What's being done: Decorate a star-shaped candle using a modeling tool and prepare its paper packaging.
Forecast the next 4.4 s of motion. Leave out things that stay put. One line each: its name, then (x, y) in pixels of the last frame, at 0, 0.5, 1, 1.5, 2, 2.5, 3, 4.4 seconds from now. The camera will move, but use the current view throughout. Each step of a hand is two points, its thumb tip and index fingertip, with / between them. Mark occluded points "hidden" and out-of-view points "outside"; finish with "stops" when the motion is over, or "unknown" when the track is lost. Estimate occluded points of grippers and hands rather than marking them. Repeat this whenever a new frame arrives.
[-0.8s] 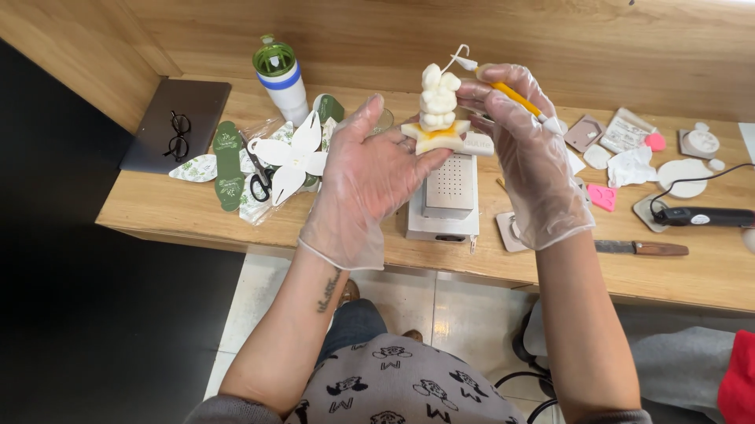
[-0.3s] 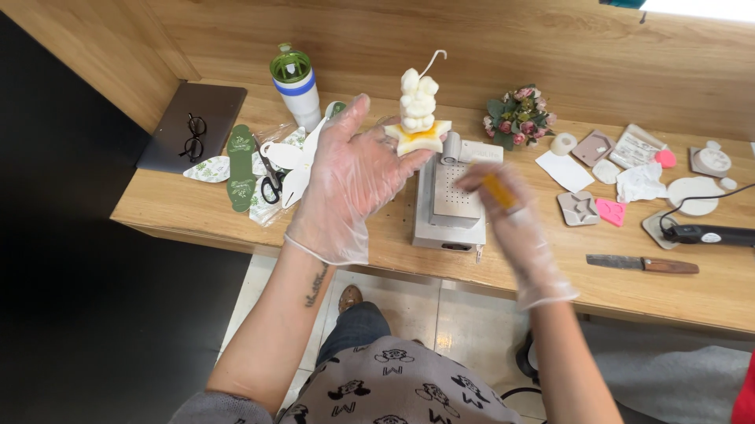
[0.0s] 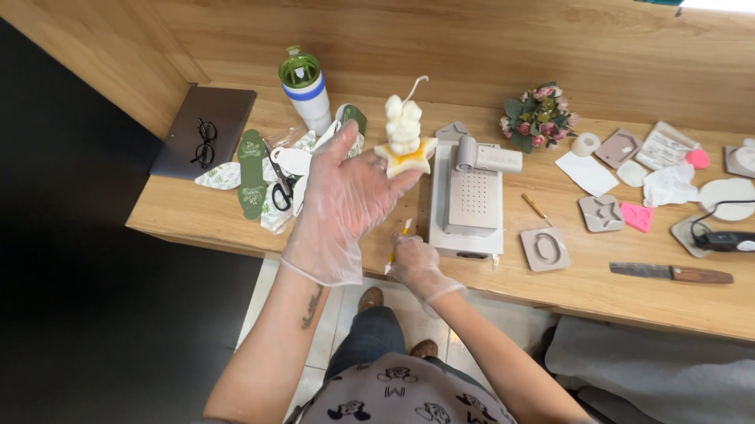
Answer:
white bunny candle with star-shaped base: (405, 138) (412, 116) (448, 105) (447, 123) (449, 124) (446, 120) (439, 124) (407, 160)
yellow modeling tool: (398, 246) (391, 210) hidden hidden hidden hidden hidden hidden
small gray heat gun: (484, 157) (484, 157) (481, 155) (515, 147) (504, 149) (507, 123) (503, 129) (467, 118)
left hand: (345, 121)/(397, 134) (363, 92)/(405, 108) (401, 85)/(440, 101) (406, 103)/(438, 119) (408, 101)/(440, 119) (407, 101)/(439, 118) (399, 104)/(433, 121) (388, 113)/(412, 133)
right hand: (397, 257)/(399, 237) (431, 200)/(428, 196) (477, 180)/(484, 152) (484, 166)/(526, 151) (487, 172)/(524, 160) (489, 155)/(531, 132) (486, 162)/(526, 136) (468, 161)/(480, 126)

